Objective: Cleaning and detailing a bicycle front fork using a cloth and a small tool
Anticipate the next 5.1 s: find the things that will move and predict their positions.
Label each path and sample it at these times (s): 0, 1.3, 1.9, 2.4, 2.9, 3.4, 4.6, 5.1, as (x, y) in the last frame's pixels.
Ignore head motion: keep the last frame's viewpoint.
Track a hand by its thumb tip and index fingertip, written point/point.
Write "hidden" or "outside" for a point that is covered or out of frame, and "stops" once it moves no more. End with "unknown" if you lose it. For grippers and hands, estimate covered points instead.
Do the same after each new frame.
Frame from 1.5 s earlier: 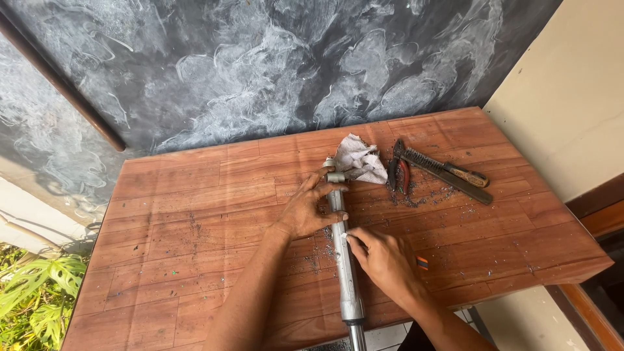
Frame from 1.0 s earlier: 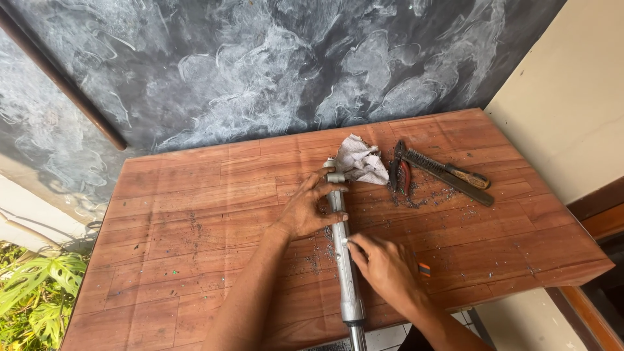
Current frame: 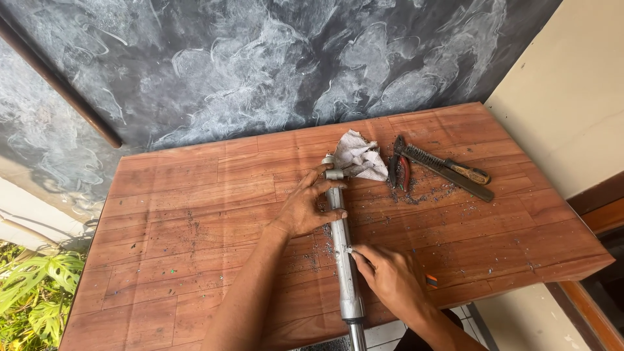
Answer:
orange and black utility knife: (394, 266) (396, 274) (388, 245) (389, 257) (389, 257) (389, 250) stops
right hand: (356, 256)/(352, 252) (356, 265)/(352, 259) (350, 234)/(351, 232) (350, 248)/(351, 248) (349, 249)/(353, 250) (350, 240)/(351, 240) stops

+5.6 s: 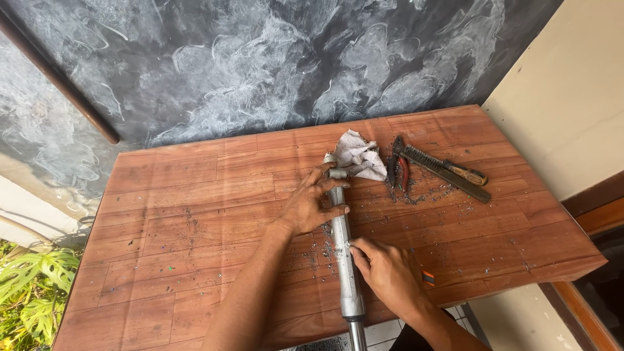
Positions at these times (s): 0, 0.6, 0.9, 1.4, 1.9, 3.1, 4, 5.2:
orange and black utility knife: (392, 263) (393, 268) (391, 262) (393, 274) (394, 273) (380, 204) (376, 193) (373, 189)
left hand: (348, 211)/(348, 186) (346, 211)/(347, 187) (346, 210)/(347, 186) (346, 211)/(347, 186) (345, 210)/(346, 185) (337, 201)/(330, 164) (341, 185)/(333, 169) (338, 181)/(337, 164)
right hand: (352, 251)/(355, 252) (353, 256)/(354, 258) (351, 251)/(353, 250) (354, 262)/(356, 261) (355, 262)/(354, 261) (352, 197)/(345, 189) (349, 183)/(337, 173) (349, 180)/(337, 168)

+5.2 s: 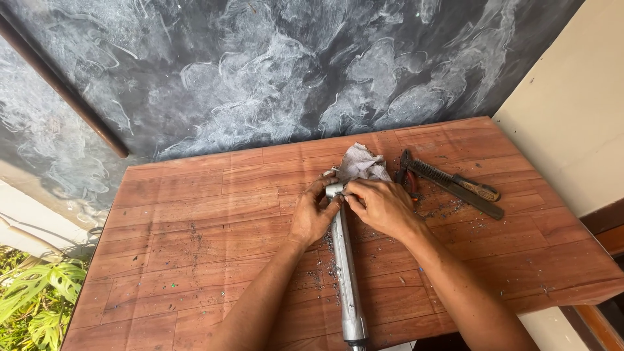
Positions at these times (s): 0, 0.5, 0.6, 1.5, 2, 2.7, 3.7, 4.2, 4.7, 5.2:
orange and black utility knife: (377, 207) (375, 208) (377, 209) (374, 205) (372, 204) (371, 209) (370, 218) (365, 221) stops
right hand: (353, 197)/(340, 185) (352, 196)/(342, 191) (352, 198)/(338, 188) (350, 195)/(336, 185) (350, 195)/(335, 186) (353, 198)/(344, 196) (347, 208)/(345, 205) stops

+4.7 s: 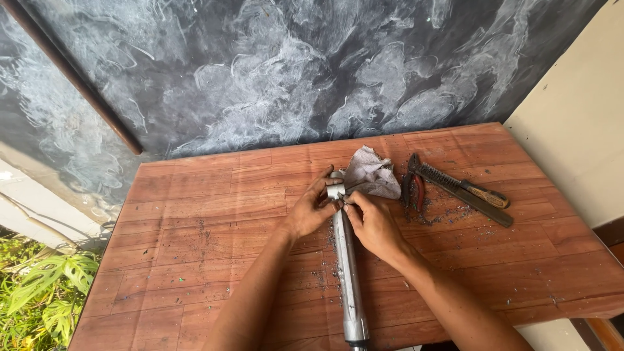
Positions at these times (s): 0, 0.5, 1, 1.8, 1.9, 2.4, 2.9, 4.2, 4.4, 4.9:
silver metal fork leg: (346, 265) (348, 264) (347, 263) (348, 262) (348, 261) (346, 261) (348, 262) (364, 282) stops
orange and black utility knife: (371, 221) (370, 225) (371, 223) (371, 221) (371, 221) (376, 218) (378, 212) (391, 224) (394, 224) (426, 231)
left hand: (346, 203)/(343, 178) (350, 199)/(353, 182) (349, 203)/(351, 184) (350, 199)/(351, 183) (352, 198)/(353, 182) (355, 196)/(352, 185) (349, 204)/(351, 184) (374, 232)/(348, 195) (370, 231)/(349, 194) (353, 218)/(343, 196)
right hand: (348, 210)/(347, 207) (351, 210)/(350, 206) (349, 209)/(350, 205) (349, 207)/(350, 203) (349, 207)/(350, 202) (362, 200)/(361, 195) (359, 198)/(354, 192) (368, 199)/(370, 187) (367, 199)/(368, 188) (402, 210)/(403, 205)

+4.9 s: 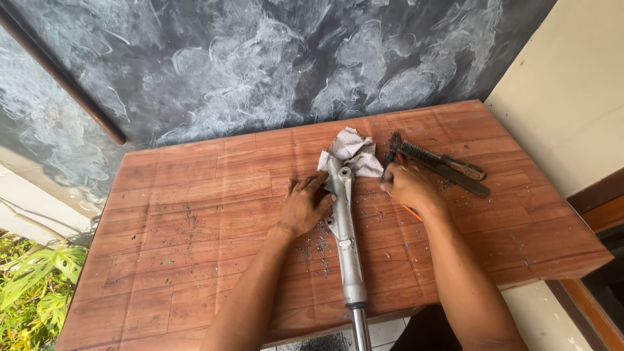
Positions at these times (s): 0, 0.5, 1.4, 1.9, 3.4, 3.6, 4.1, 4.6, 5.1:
silver metal fork leg: (348, 253) (350, 252) (326, 266) (258, 242) (274, 212) (270, 216) (273, 214) (271, 215) (275, 206)
crumpled white cloth: (353, 152) (342, 153) (356, 154) (362, 162) (244, 222) (313, 223) (250, 228) (332, 202) (267, 210)
orange and black utility knife: (403, 201) (401, 216) stops
left hand: (336, 196)/(327, 176) (318, 192)/(315, 171) (347, 244)/(339, 190) (296, 213)/(308, 188) (234, 232)/(236, 205) (243, 233)/(236, 208) (241, 227)/(238, 207) (249, 227)/(248, 212) (250, 214)/(250, 203)
right hand: (384, 186)/(386, 182) (350, 148)/(346, 145) (356, 183)/(334, 178) (371, 172)/(360, 165) (267, 236)/(247, 227) (340, 232)/(319, 230) (289, 232)/(256, 223) (359, 199)/(340, 194) (298, 227)/(270, 214)

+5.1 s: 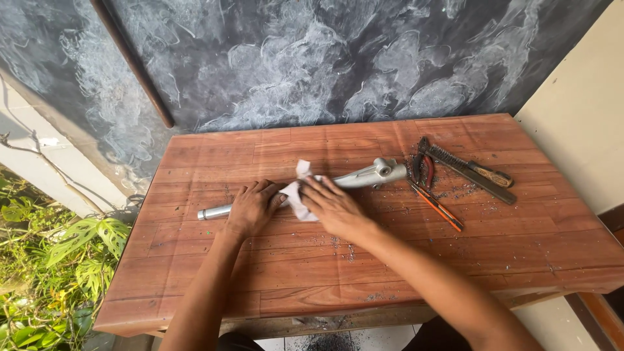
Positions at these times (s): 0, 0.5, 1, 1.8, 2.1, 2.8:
silver metal fork leg: (307, 192) (299, 191) (304, 190) (302, 178) (301, 181) (302, 188)
crumpled white cloth: (301, 193) (313, 188) (407, 160) (392, 200) (390, 215) (379, 180)
left hand: (284, 196)/(283, 188) (283, 211)/(285, 187) (282, 208)/(287, 188) (275, 172)/(287, 162) (277, 170)/(293, 163) (295, 171)/(293, 156)
right hand: (326, 214)/(302, 199) (334, 202)/(315, 193) (421, 166)/(410, 148) (394, 202)/(385, 199) (390, 217)/(385, 216) (404, 188)/(384, 153)

